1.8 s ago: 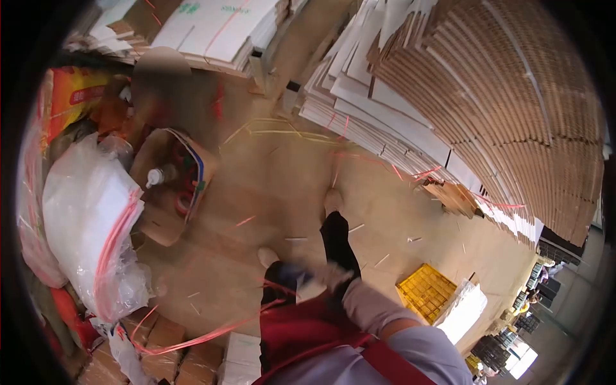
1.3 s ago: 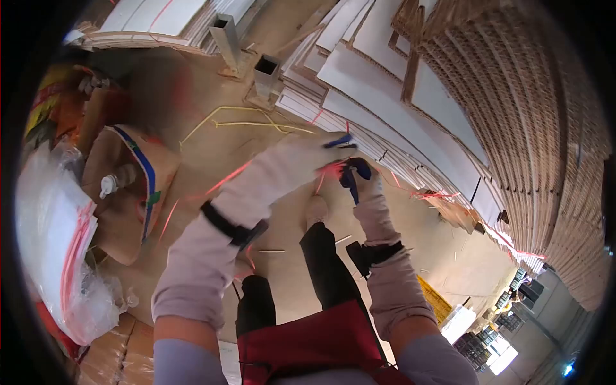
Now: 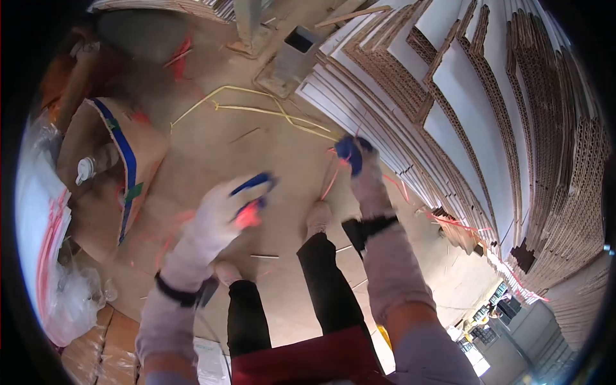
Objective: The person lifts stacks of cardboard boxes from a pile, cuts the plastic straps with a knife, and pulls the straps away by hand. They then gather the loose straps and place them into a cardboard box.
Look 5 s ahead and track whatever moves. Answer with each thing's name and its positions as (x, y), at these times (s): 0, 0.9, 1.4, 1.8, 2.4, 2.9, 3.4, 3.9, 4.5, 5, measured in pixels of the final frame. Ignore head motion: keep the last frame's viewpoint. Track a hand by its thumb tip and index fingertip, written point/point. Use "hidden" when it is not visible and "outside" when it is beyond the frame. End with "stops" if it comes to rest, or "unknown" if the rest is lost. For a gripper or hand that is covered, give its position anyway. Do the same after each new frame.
bundle of red plastic straps: (246, 217) (197, 263) (146, 289) (166, 236) (169, 299) (163, 253) (160, 276) (96, 381) outside (514, 352)
yellow plastic strap: (274, 114) (274, 114) (256, 110) (249, 152) (235, 263) hidden hidden hidden hidden hidden
yellow plastic strap: (265, 94) (265, 94) (265, 94) (265, 94) (265, 94) (256, 149) (226, 309) outside hidden hidden
red plastic strap: (337, 154) (319, 138) hidden hidden hidden hidden hidden hidden hidden hidden
red plastic strap: hidden hidden hidden hidden hidden hidden hidden hidden (535, 295) (540, 326)
left hand: (258, 211)/(269, 186) (159, 296)/(170, 295) (179, 279)/(179, 268) (201, 172)/(212, 169) (132, 337)/(134, 334) (189, 217)/(199, 209) (124, 267)/(127, 249) unknown
right hand: (350, 141)/(345, 144) (269, 204)/(265, 190) (257, 119)/(262, 104) (252, 165)/(254, 155) (276, 204)/(272, 202) (261, 171)/(265, 164) (326, 321)/(328, 300) outside (523, 306)/(519, 305) (519, 359)/(518, 355)

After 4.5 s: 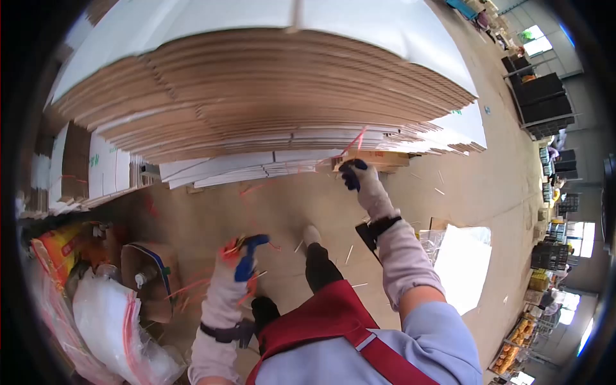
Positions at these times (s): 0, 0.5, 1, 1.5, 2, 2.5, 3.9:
bundle of red plastic straps: (229, 254) (377, 204) (207, 328) (227, 302) (293, 247) (226, 353) (215, 336)
red plastic strap: (250, 190) (250, 190) (250, 190) (250, 190) (250, 190) (250, 190) (307, 319)
red plastic strap: (356, 144) (378, 155) (242, 353) hidden hidden hidden hidden
red plastic strap: hidden hidden (346, 143) (358, 139) (369, 197) (163, 332) hidden
left hand: (249, 252)/(249, 243) (379, 193)/(388, 185) (144, 355)/(141, 343) (286, 245)/(293, 234) (276, 219)/(278, 200) outside (176, 365)/(170, 357)
right hand: (350, 164)/(345, 167) (401, 203)/(398, 201) (319, 287)/(317, 266) (352, 161)/(348, 164) (372, 231)/(367, 241) (286, 329)/(280, 327) (313, 298)/(313, 302)

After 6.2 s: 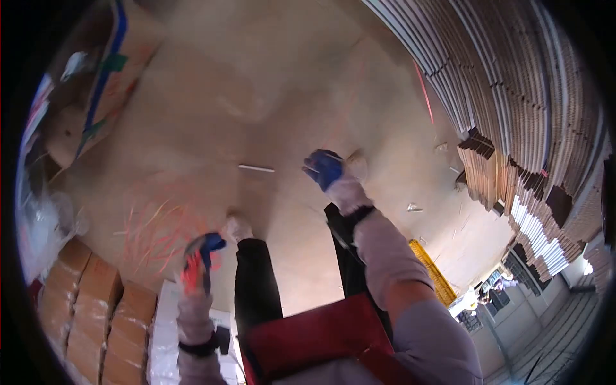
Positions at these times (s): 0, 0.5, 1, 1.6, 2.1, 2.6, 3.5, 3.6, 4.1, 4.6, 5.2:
bundle of red plastic straps: (173, 245) (206, 312) outside (119, 377) hidden hidden hidden hidden (568, 291) (547, 270) (534, 267)
left hand: (211, 259)/(211, 236) (280, 303)/(284, 273) unknown
right hand: (324, 154)/(317, 152) (289, 310)/(269, 298) unknown

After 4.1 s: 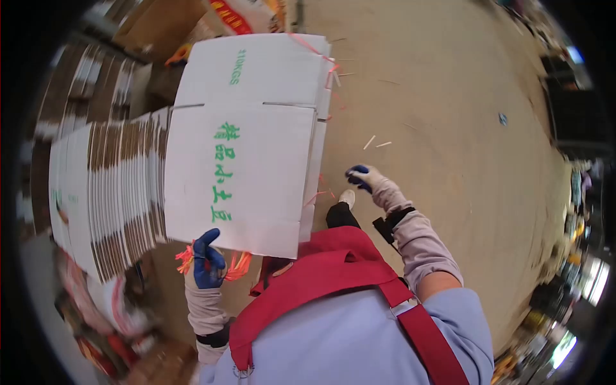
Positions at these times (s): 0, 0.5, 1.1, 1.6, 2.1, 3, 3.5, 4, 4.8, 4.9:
bundle of red plastic straps: (234, 267) (315, 234) (338, 234) (357, 216) (456, 294) (337, 188) (389, 237) (456, 235) (347, 190) (365, 194)
red plastic strap: (318, 194) (323, 185) (313, 201) (322, 212) (416, 212) hidden hidden hidden hidden hidden
red plastic strap: hidden hidden hidden hidden (323, 198) (328, 188) (363, 229) hidden hidden hidden
red plastic strap: hidden hidden hidden hidden (318, 182) (318, 182) (318, 182) (317, 189) (348, 172) (368, 178)
left hand: (193, 245)/(213, 234) (316, 226)/(315, 219) (330, 228)/(323, 224) (364, 207)/(356, 202) (468, 342)/(459, 344) (338, 188)/(328, 179) (414, 230)/(409, 231) (450, 260)/(446, 261) (379, 169)/(375, 161) (409, 176)/(403, 169)
right hand: (347, 176)/(346, 174) (332, 172)/(327, 173) (331, 199)/(325, 192) (352, 186)/(338, 188) (439, 206)/(438, 208) (333, 179)/(335, 181) (365, 222)/(356, 228) (320, 176)/(314, 176) (377, 152)/(374, 154) (383, 164)/(373, 166)

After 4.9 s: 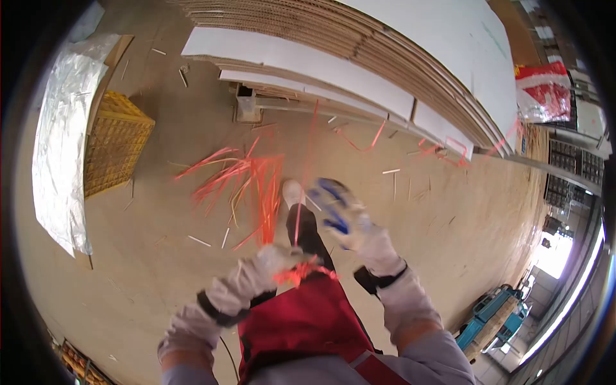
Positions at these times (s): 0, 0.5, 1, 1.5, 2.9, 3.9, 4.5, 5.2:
bundle of red plastic straps: (262, 188) (191, 298) (308, 198) (319, 207) (211, 303) (441, 251) outside (349, 283)
red plastic strap: (370, 147) (370, 147) (391, 171) (367, 184) (200, 196) hidden hidden hidden
red plastic strap: (454, 146) (454, 146) (454, 146) (454, 146) (454, 146) (509, 260) outside hidden
left hand: (300, 272)/(312, 261) (115, 322)/(108, 311) (354, 169)/(361, 174) (319, 214)/(327, 210) (142, 373)/(144, 370) (442, 282)/(439, 273) outside (347, 315)/(338, 296)
right hand: (327, 223)/(323, 204) (332, 240)/(332, 233) (389, 162)/(376, 167) (390, 163)/(373, 159) (414, 211)/(413, 196) (472, 277)/(475, 249) (418, 357)/(409, 353) (448, 160)/(442, 158)

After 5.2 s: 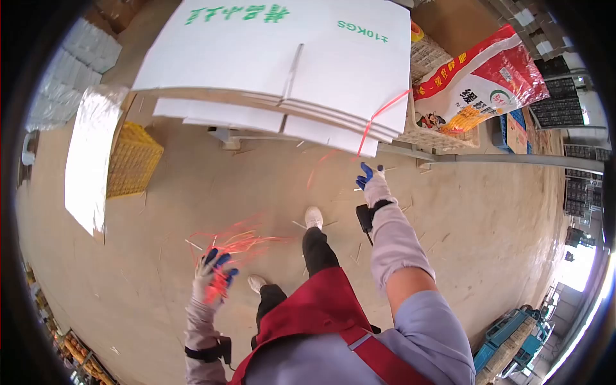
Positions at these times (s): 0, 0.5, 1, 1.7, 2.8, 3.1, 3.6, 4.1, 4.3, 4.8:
bundle of red plastic straps: (229, 250) (279, 201) (306, 229) (254, 313) (374, 177) (368, 190) outside (487, 323) (524, 298) (553, 222)
red plastic strap: (364, 140) (355, 163) (361, 189) (333, 306) hidden hidden hidden hidden hidden hidden
red plastic strap: (387, 106) (387, 106) (387, 106) (387, 106) (382, 103) (397, 142) (371, 355) hidden hidden hidden
left hand: (223, 273)/(221, 259) (299, 213)/(303, 202) (342, 212)/(352, 212) (203, 294)/(204, 275) (397, 153)/(400, 158) (383, 170)/(385, 176) (289, 376)/(309, 364) (492, 328)/(494, 316) (533, 300)/(529, 296) (564, 216)/(559, 216)
right hand: (374, 164)/(375, 164) (367, 161)/(361, 161) (361, 228)/(358, 231) (418, 287)/(412, 289) (383, 173)/(378, 177) (399, 193)/(393, 188) (382, 367)/(376, 354) (479, 329)/(490, 305) (517, 312)/(521, 294) (549, 234)/(549, 229)

